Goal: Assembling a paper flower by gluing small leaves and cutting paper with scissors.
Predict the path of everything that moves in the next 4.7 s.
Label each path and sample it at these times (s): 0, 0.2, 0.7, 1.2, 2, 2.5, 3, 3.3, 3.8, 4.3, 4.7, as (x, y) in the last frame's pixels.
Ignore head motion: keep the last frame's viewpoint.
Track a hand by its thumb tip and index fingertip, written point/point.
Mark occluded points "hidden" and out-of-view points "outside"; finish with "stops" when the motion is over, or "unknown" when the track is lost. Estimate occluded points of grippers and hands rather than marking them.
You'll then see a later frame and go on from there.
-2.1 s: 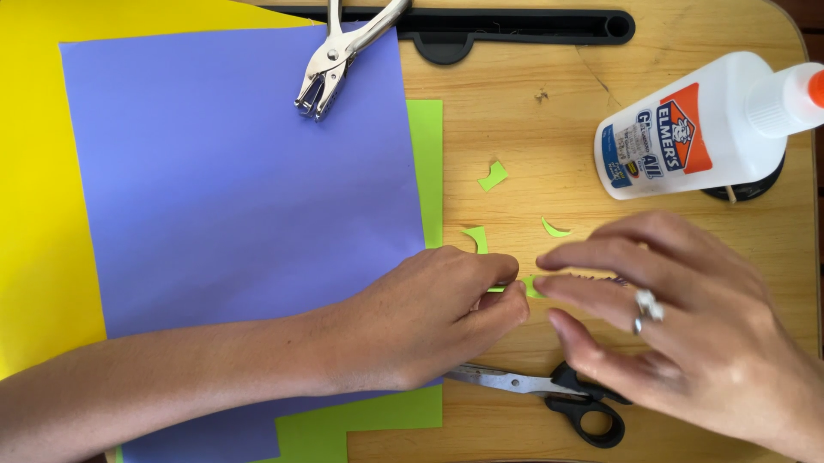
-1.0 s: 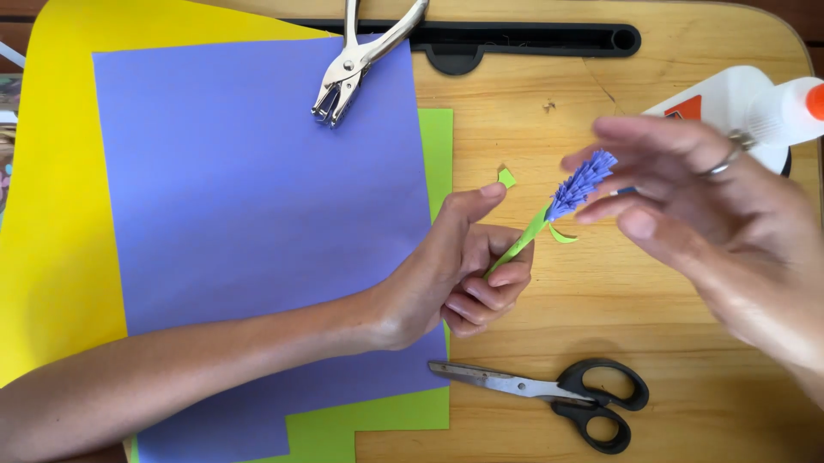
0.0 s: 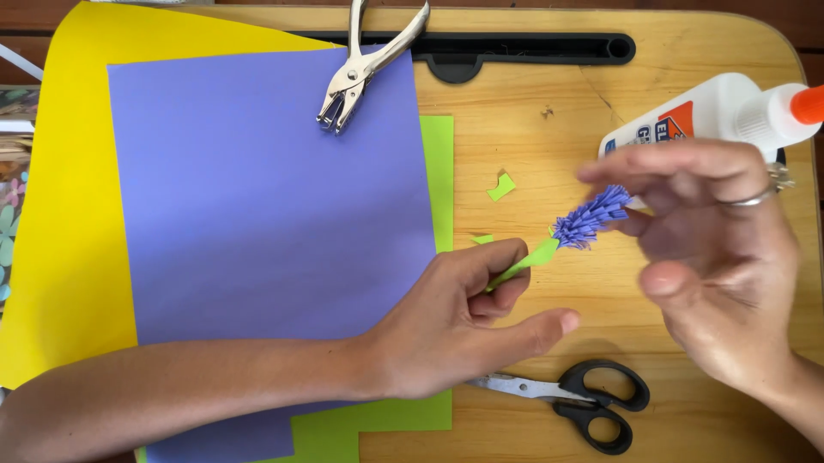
purple paper flower with green stem: (563, 237) (567, 232) (583, 237) (576, 241) (568, 252) (538, 204) (550, 233) (554, 252) (553, 244) (547, 249) (526, 246)
left hand: (575, 315)/(486, 300) (543, 292)/(514, 314) (549, 265)/(572, 256) (548, 280)/(562, 270) (548, 291)/(546, 282) (524, 239)/(516, 233) (536, 255)/(551, 231) (533, 257)/(554, 233) (538, 257)/(553, 237) (540, 268)/(547, 247) (526, 264)/(526, 244)
right hand: (661, 278)/(653, 167) (589, 234)/(590, 173) (604, 233)/(601, 168) (586, 246)/(587, 184) (574, 278)/(590, 215) (596, 231)/(592, 187) (550, 274)/(572, 230) (562, 256)/(581, 242) (554, 257)/(580, 239) (551, 268)/(589, 244) (531, 278)/(558, 247)

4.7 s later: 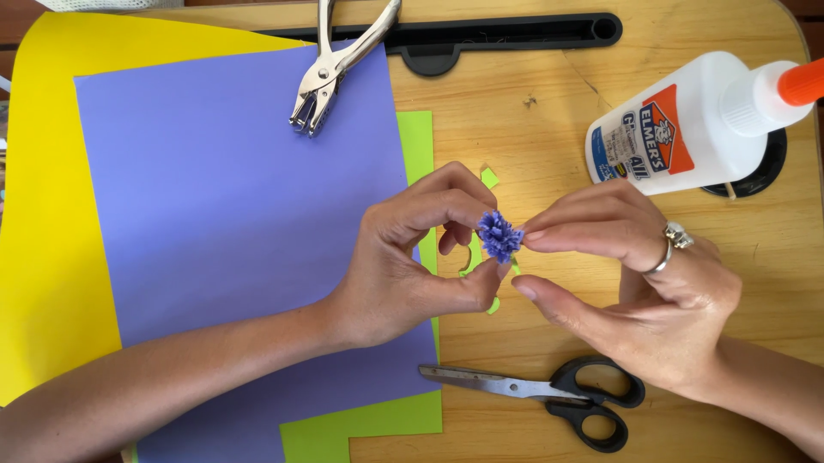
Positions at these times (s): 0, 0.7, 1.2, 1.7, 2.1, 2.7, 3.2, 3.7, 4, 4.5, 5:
purple paper flower with green stem: (503, 244) (529, 277) (541, 314) (551, 279) (544, 217) (504, 225) (510, 228) (511, 240) (517, 265) (560, 212) (548, 247)
left hand: (505, 262)/(500, 243) (520, 286)/(536, 246) (488, 288)/(552, 276) (519, 298)/(546, 236) (477, 205)/(467, 255) (512, 250)/(510, 226) (511, 256)/(515, 252) (515, 260)/(520, 241) (515, 271)/(534, 244) (493, 234)/(500, 237) (523, 270)/(534, 226)
right hand: (511, 277)/(536, 244) (535, 262)/(560, 239) (567, 294)/(578, 288) (555, 277)/(588, 263) (556, 250)/(556, 232) (559, 245)/(532, 239) (588, 212)/(573, 224) (508, 265)/(528, 229) (525, 266)/(528, 247) (549, 254)/(548, 245) (535, 280)/(525, 290)

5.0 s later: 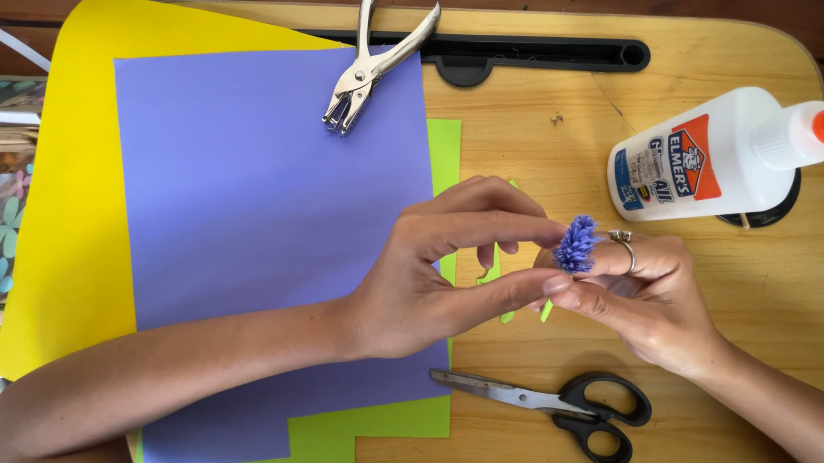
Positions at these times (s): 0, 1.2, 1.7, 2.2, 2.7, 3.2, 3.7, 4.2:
purple paper flower with green stem: (570, 261) (601, 256) (580, 223) (601, 241) (606, 246) (591, 257) (592, 251) (604, 250)
left hand: (555, 281)/(568, 239) (508, 296)/(581, 258) (489, 267)/(584, 235) (493, 250)/(601, 233) (529, 279)/(591, 271) (526, 275)/(579, 281) (503, 250)/(607, 272) (505, 279)/(562, 266)
right hand: (557, 293)/(545, 302) (569, 297)/(570, 285) (575, 269)/(576, 255) (582, 270)/(605, 255) (589, 282)/(581, 260) (579, 283)/(571, 270) (590, 281)/(586, 268) (595, 266)/(604, 245)

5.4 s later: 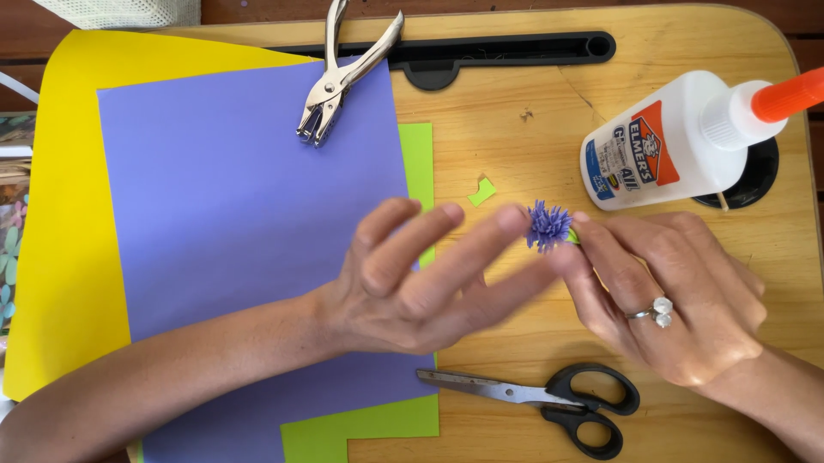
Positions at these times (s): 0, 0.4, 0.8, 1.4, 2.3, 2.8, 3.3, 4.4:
purple paper flower with green stem: (556, 229) (552, 220) (566, 223) (569, 229) (570, 263) (574, 292) (561, 246) (534, 265)
left hand: (559, 265)/(563, 260) (564, 288)/(599, 296) (452, 289)/(555, 207) (471, 280)/(588, 270) (472, 299)/(580, 271) (452, 270)/(567, 215) (442, 281)/(587, 257) (475, 265)/(520, 238)
right hand: (558, 237)/(582, 220) (561, 238)/(569, 208) (569, 220)/(582, 219) (580, 233)/(581, 222) (582, 262)/(559, 244) (594, 293)/(559, 258) (563, 265)/(545, 276) (551, 267)/(533, 247)

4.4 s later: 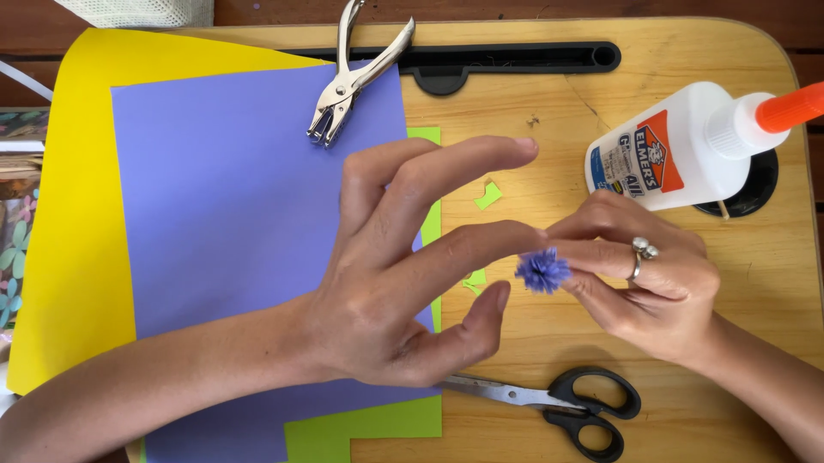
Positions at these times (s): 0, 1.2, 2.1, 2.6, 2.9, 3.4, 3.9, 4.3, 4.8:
purple paper flower with green stem: (545, 269) (571, 346) (566, 354) (566, 356) (570, 346) (560, 363) (559, 367) (619, 335) (598, 240)
left hand: (493, 267)/(537, 241) (436, 459)/(556, 431) (471, 450)/(506, 427) (512, 434)/(507, 428) (473, 441)/(566, 422) (522, 436)/(542, 426) (526, 456)/(577, 432) (475, 365)/(595, 330) (463, 292)/(576, 230)
right hand: (561, 271)/(543, 251) (576, 290)/(588, 289) (574, 317)/(577, 317) (584, 336)/(575, 327) (583, 334)/(575, 325) (579, 332)/(571, 327) (570, 328)/(568, 324) (630, 301)/(581, 276) (578, 280)/(570, 291)

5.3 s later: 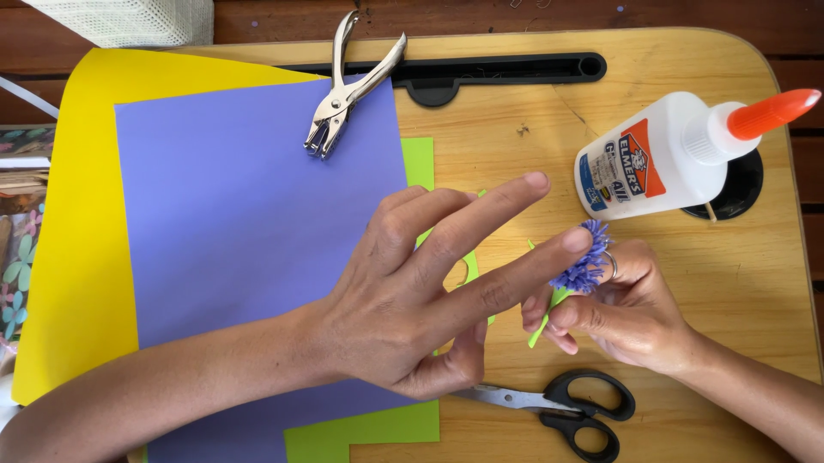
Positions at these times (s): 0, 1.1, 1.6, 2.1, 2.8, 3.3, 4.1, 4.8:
purple paper flower with green stem: (574, 277) (564, 291) (557, 277) (544, 228) (553, 223) (547, 220) (550, 218) (499, 227)
left hand: (458, 302)/(571, 247) (454, 310)/(546, 256) (448, 285)/(529, 235) (455, 298)/(522, 267) (452, 289)/(547, 247) (469, 294)/(560, 244) (479, 288)/(511, 217) (494, 255)/(506, 243)
right hand: (553, 313)/(554, 323) (550, 328)/(549, 342) (540, 314)/(551, 324) (536, 266)/(547, 250) (546, 250)/(568, 236) (549, 240)/(566, 238) (535, 263)/(557, 240) (516, 318)/(503, 288)

